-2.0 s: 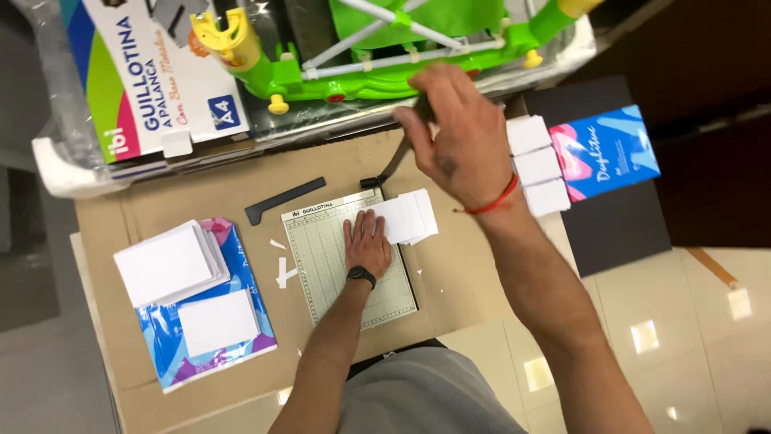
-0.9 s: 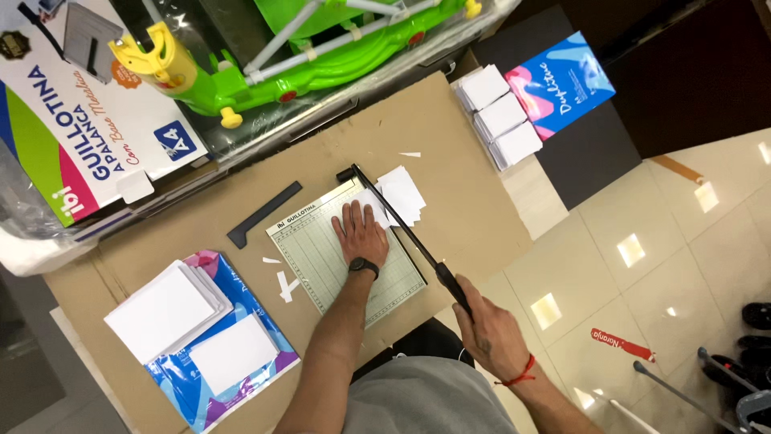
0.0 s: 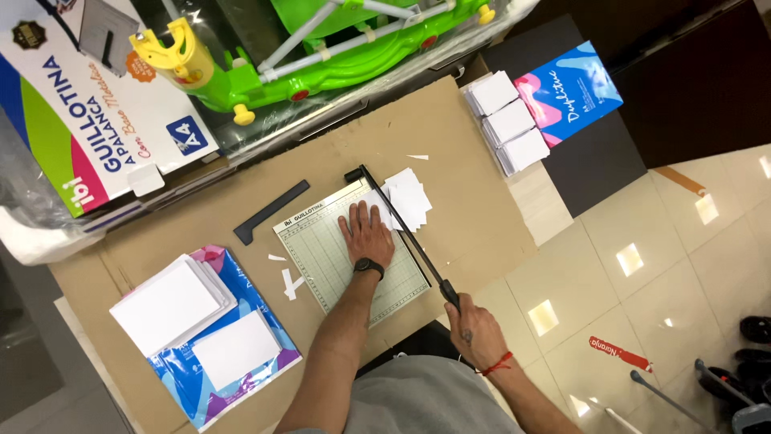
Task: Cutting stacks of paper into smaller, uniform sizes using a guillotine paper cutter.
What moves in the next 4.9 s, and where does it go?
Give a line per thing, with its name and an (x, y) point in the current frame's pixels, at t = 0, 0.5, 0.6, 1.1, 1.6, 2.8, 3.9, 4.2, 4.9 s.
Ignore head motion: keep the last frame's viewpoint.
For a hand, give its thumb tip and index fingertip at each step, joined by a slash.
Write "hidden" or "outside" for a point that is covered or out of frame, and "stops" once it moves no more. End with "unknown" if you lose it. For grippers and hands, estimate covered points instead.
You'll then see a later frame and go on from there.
black guillotine blade lever: (412, 241) (410, 241) (410, 240) (408, 187) (350, 78) (350, 96) stops
small stack of white paper: (395, 204) (395, 204) (395, 203) (391, 203) (390, 200) (389, 203) (395, 200) (400, 200) (417, 193)
left hand: (384, 224)/(375, 204) (384, 225)/(376, 207) (384, 225)/(375, 206) (380, 222)/(372, 204) (379, 217)/(371, 199) (375, 226)/(366, 207) (375, 224)/(367, 206) (388, 224)/(378, 203) (409, 208)/(404, 173)
right hand: (446, 307)/(455, 312) (442, 310)/(447, 308) (443, 309)/(447, 309) (434, 210)/(445, 189) (328, 15)/(359, 40) (416, 215)/(419, 220) (394, 217)/(397, 231) (395, 218)/(397, 224) (487, 260)/(489, 266)

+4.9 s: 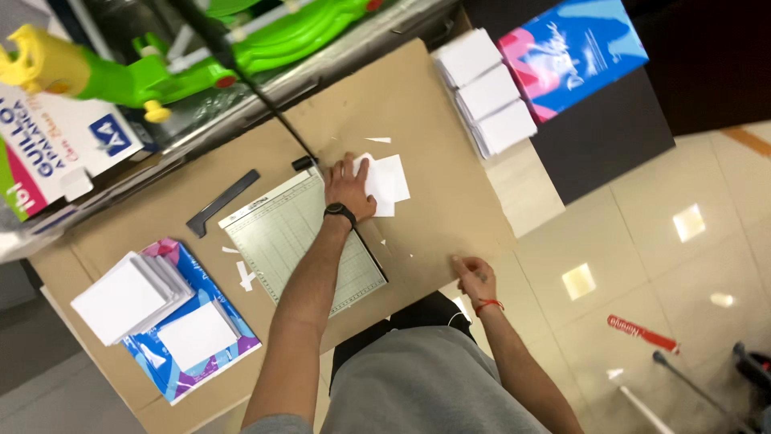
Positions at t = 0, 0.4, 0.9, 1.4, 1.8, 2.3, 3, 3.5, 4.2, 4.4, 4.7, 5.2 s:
small stack of white paper: (381, 182) (455, 230) (470, 266) (430, 266) (310, 274) (286, 268) (284, 268) (287, 267) (285, 268) (278, 283) (293, 267) (284, 307)
left hand: (371, 199)/(366, 160) (448, 242)/(439, 208) (457, 274)/(452, 238) (425, 287)/(400, 235) (307, 279)/(297, 271) (283, 270)/(274, 258) (267, 269)/(276, 262) (264, 270)/(269, 261) (272, 276)/(274, 267) (265, 289)/(267, 275) (278, 276)/(278, 263) (294, 304)/(298, 275)
right hand: (453, 257)/(459, 261) (468, 256)/(469, 258) (463, 268)/(469, 269) (438, 272)/(440, 265) (320, 273)/(313, 264) (293, 268)/(289, 250) (290, 268)/(293, 243) (301, 257)/(295, 255) (301, 264)/(293, 255) (294, 278)/(284, 267) (309, 265)/(306, 256) (297, 312)/(302, 311)

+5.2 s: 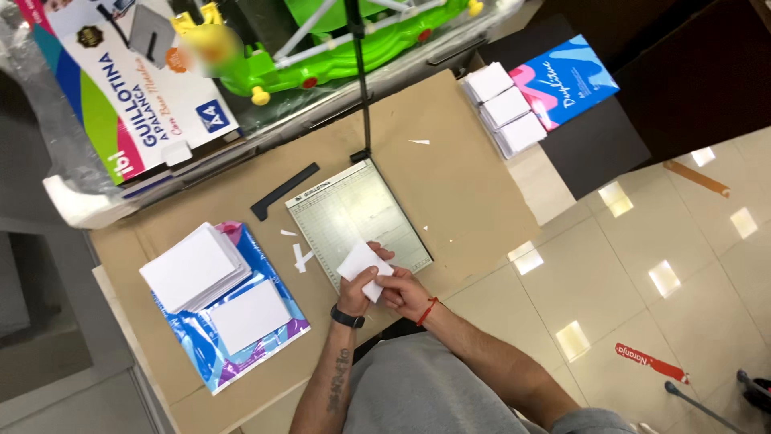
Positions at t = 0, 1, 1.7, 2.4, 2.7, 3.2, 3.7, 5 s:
small stack of white paper: (365, 269) (526, 200) (527, 162) stops
thin stack of white paper sheets: (249, 317) (249, 317) (249, 317) (249, 317) (242, 315) (240, 316) (235, 318) (348, 254)
left hand: (376, 264)/(376, 242) (503, 229)/(487, 216) (444, 260)/(441, 255) (319, 367)/(321, 357) (300, 372)/(303, 362) (288, 366)/(291, 355) (287, 370)/(289, 359) (330, 263)/(332, 254)
right hand: (374, 277)/(378, 276) (529, 195)/(528, 194) (484, 191)/(486, 199) (272, 331)/(263, 318) (266, 335)/(246, 310) (263, 327)/(242, 314) (259, 336)/(236, 314) (361, 248)/(357, 241)

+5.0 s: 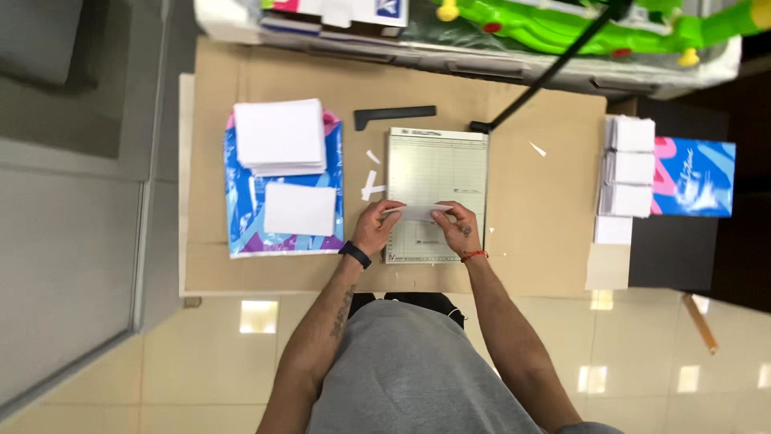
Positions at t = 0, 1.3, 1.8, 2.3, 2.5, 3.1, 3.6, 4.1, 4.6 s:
thin stack of white paper sheets: (418, 211) (493, 169) (493, 169) (485, 174) (479, 179) (488, 172) stops
left hand: (399, 209)/(404, 202) (482, 182)/(485, 161) (485, 182)/(485, 161) (467, 180)/(465, 163) (463, 184)/(463, 172) (477, 180)/(482, 164) stops
right hand: (430, 212)/(431, 204) (497, 161)/(497, 162) (496, 157)/(497, 160) (507, 174)/(506, 168) (494, 183)/(494, 172) (491, 158)/(492, 159) (491, 157)/(494, 158) (492, 156)/(494, 157) (517, 136)/(522, 133)

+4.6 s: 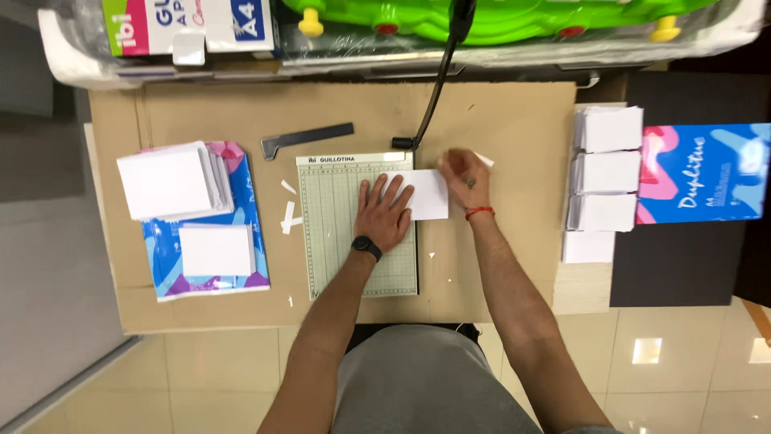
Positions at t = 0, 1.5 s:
black guillotine blade lever: (442, 70) (423, 235)
right hand: (437, 157)/(449, 149) (417, 316)/(426, 319)

